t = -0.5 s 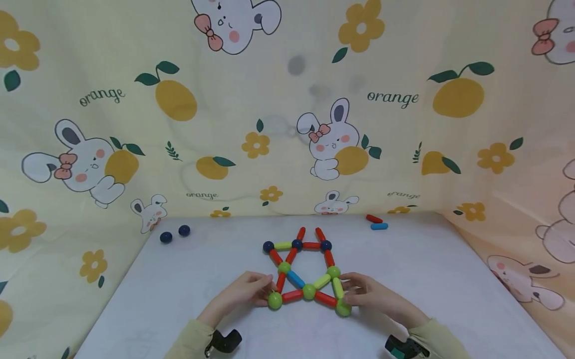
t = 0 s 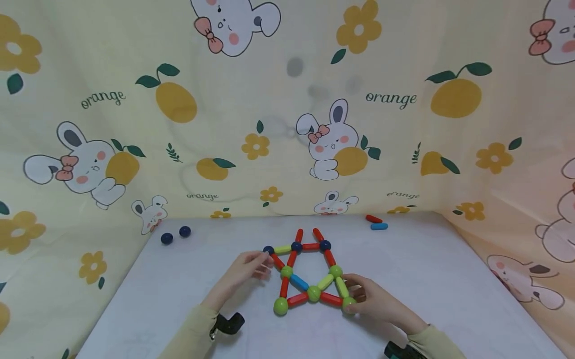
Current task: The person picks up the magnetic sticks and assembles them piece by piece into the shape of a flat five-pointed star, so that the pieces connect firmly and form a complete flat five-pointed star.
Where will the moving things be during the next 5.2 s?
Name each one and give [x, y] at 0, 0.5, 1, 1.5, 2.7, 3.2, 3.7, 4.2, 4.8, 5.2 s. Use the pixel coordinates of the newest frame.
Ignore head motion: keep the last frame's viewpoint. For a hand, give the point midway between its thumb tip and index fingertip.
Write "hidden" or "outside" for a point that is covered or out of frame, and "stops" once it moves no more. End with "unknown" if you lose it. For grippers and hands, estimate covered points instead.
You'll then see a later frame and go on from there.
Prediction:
magnetic stick-and-ball star frame: [310, 270] [310, 271] [312, 271] [320, 280] stops
dark blue magnetic ball: [167, 238] [167, 238] [167, 238] [167, 238] [167, 238] [170, 238] [177, 246] [223, 254] [266, 254] [272, 256]
left hand: [276, 258] [273, 235] [271, 259] [281, 280] [175, 231] [178, 235] [184, 243] [228, 248] [271, 248] [276, 250]
right hand: [347, 292] [348, 292] [363, 275] [369, 262] stops

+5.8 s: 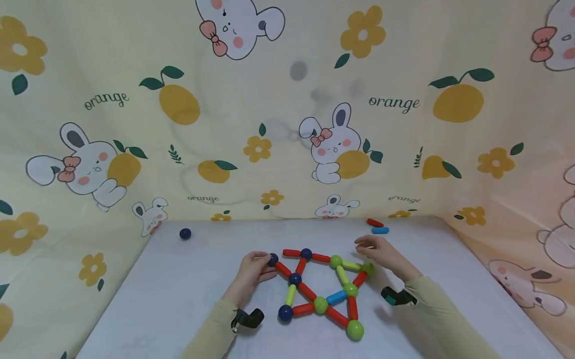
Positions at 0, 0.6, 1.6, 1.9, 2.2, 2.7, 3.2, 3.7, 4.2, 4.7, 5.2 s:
magnetic stick-and-ball star frame: [322, 284] [322, 284] [322, 284] [322, 284] [322, 284] [322, 284] [322, 284] [321, 284] [324, 283] [317, 285] [309, 283]
dark blue magnetic ball: [272, 259] [273, 259] [275, 258] [277, 257] [278, 257] [278, 257] [278, 257] [278, 257] [298, 242] [319, 239] [310, 237]
left hand: [274, 255] [275, 254] [277, 255] [279, 254] [279, 253] [277, 253] [286, 282] [295, 301] [283, 277] [281, 257] [273, 254]
right hand: [360, 246] [311, 238] [302, 249] unknown

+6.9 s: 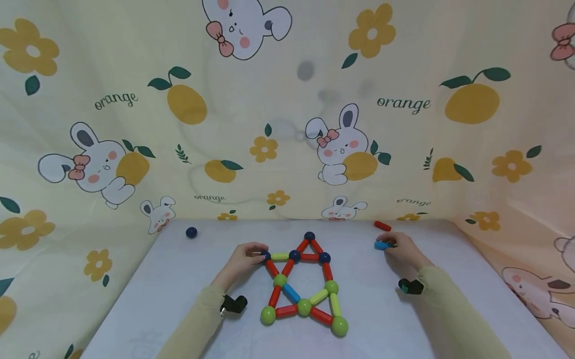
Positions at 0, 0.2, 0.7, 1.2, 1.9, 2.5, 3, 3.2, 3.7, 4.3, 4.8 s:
blue magnetic stick: [383, 245] [373, 246] [347, 259] [339, 263] stops
red magnetic stick: [382, 225] [382, 225] [382, 225] [382, 225] [382, 225] [382, 225] [379, 231] [378, 236] [375, 243] [364, 261] [351, 280]
right hand: [385, 245] [375, 246] [350, 259] [340, 262] [379, 234] [385, 228] [381, 231] [380, 235] [376, 243] [364, 262] [352, 281]

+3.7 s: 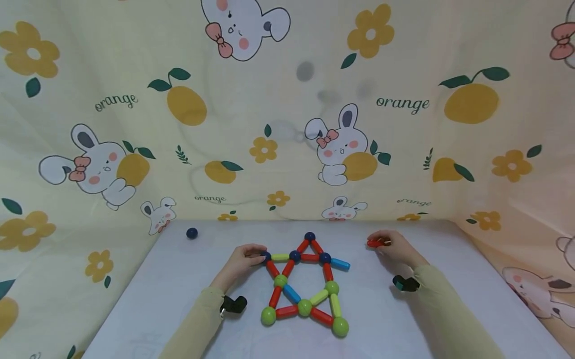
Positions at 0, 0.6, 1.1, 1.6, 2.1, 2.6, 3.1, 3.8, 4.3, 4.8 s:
magnetic stick-and-ball star frame: [307, 282] [307, 282] [307, 282] [307, 282] [307, 282] [307, 282] [308, 282] [315, 279] [319, 280] [321, 281]
dark blue magnetic ball: [310, 237] [310, 237] [310, 237] [310, 237] [310, 237] [310, 237] [307, 237] [278, 247] [270, 264] [271, 267]
blue magnetic stick: [341, 264] [341, 264] [341, 264] [341, 264] [341, 264] [341, 264] [339, 262] [317, 244] [305, 245] [305, 246]
red magnetic stick: [376, 243] [364, 261] [351, 280] [347, 281] [347, 282] [347, 282] [347, 279] [334, 249] [323, 246] [323, 246]
left hand: [271, 252] [271, 253] [271, 253] [271, 253] [271, 252] [271, 253] [271, 256] [276, 292] [294, 311] [299, 314]
right hand: [377, 243] [364, 262] [353, 282] [349, 282] [349, 294] [343, 316] [344, 313] [368, 274] [368, 258] [363, 294]

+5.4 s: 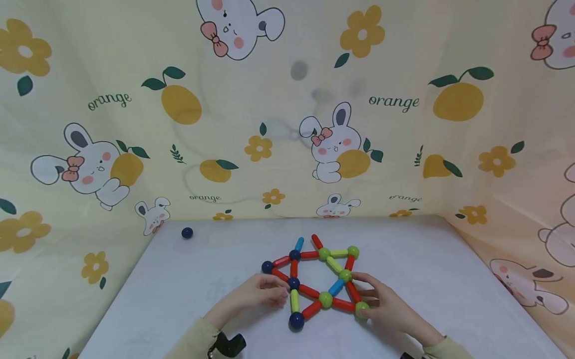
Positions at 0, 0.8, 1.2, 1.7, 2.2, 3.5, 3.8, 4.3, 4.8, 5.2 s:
dark blue magnetic ball: [268, 267] [267, 271] [271, 294] [298, 331] stops
dark blue magnetic ball: [187, 232] [187, 232] [187, 232] [187, 232] [187, 232] [188, 232] [195, 234] [216, 237] [253, 252] [268, 260]
blue magnetic stick: [299, 243] [296, 245] [286, 255] [285, 280] stops
red magnetic stick: [317, 242] [314, 242] [301, 245] [292, 261] stops
left hand: [293, 288] [276, 261] [276, 285] [296, 313] [258, 263] [196, 226] [202, 231] [225, 234] [261, 249] [275, 257]
right hand: [356, 292] [359, 287] [366, 272] [368, 260] stops

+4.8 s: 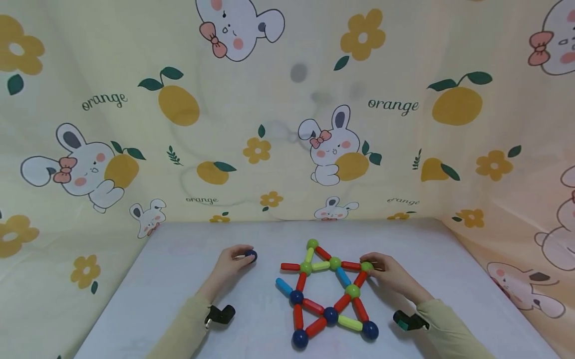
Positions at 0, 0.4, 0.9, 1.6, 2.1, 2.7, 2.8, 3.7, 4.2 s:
dark blue magnetic ball: [251, 255] [266, 263] [272, 274] stops
left hand: [259, 252] [273, 260] [279, 269] stops
right hand: [367, 265] [367, 265] [367, 264] [367, 261] [324, 244] [290, 255] [290, 257] [292, 259] [323, 247]

